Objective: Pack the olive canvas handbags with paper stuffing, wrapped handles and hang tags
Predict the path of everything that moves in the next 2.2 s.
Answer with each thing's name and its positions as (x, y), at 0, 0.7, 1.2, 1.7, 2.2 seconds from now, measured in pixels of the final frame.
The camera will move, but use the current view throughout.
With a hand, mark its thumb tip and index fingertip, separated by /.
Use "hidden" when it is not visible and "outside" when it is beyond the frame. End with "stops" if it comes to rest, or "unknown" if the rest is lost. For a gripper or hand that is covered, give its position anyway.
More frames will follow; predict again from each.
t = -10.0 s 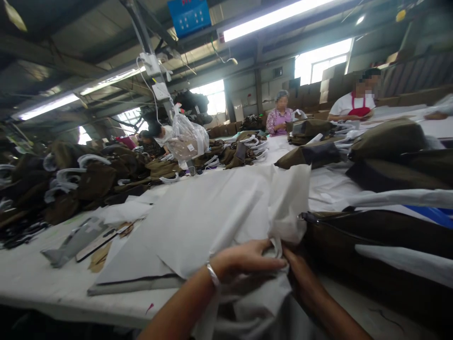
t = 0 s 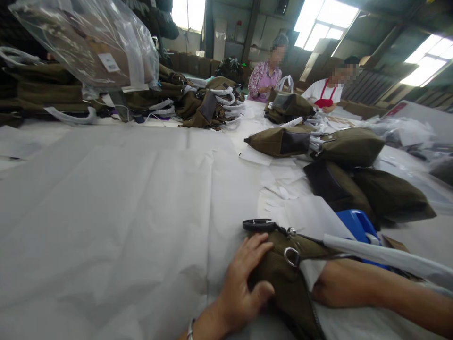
olive canvas handbag: (301, 281) (299, 265) (307, 275) (321, 289) (321, 289)
left hand: (273, 284)/(270, 242) (334, 313)/(335, 314) (322, 303)/(342, 307) unknown

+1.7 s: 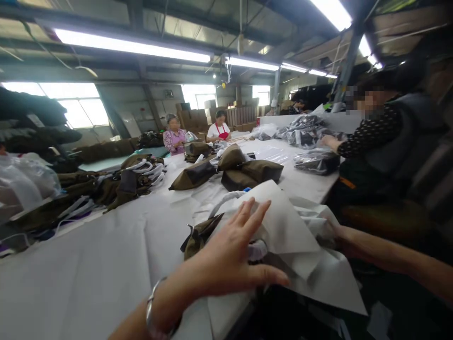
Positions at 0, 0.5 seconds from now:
white stuffing paper sheet: (297, 236) (269, 211)
left hand: (287, 287)/(266, 201) (273, 223)/(278, 210)
right hand: (323, 216)/(308, 230) (300, 183)/(274, 194)

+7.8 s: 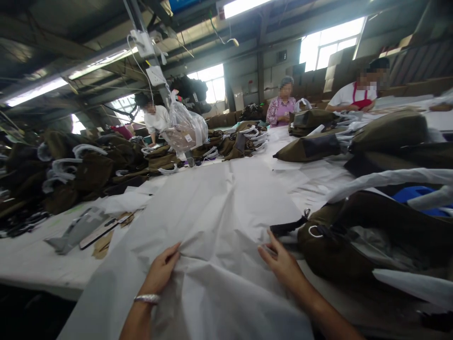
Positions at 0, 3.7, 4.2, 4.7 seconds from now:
olive canvas handbag: (372, 241) outside outside (451, 278)
white stuffing paper sheet: (209, 264) outside (452, 238) (431, 244)
left hand: (177, 251)/(177, 244) (344, 211)/(376, 197) unknown
right hand: (262, 246)/(270, 232) outside/(430, 248) outside/(429, 273) unknown

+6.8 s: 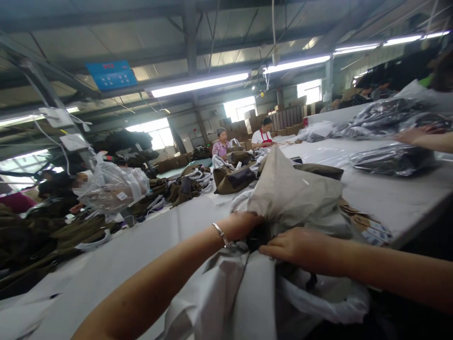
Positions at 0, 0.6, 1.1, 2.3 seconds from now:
olive canvas handbag: (297, 269) (288, 262) (284, 258) (292, 264)
white stuffing paper sheet: (262, 246) (267, 250) (269, 246) (253, 239)
right hand: (280, 251)/(265, 256) (272, 235)/(266, 236) (275, 233)/(261, 233) (263, 226)/(256, 229)

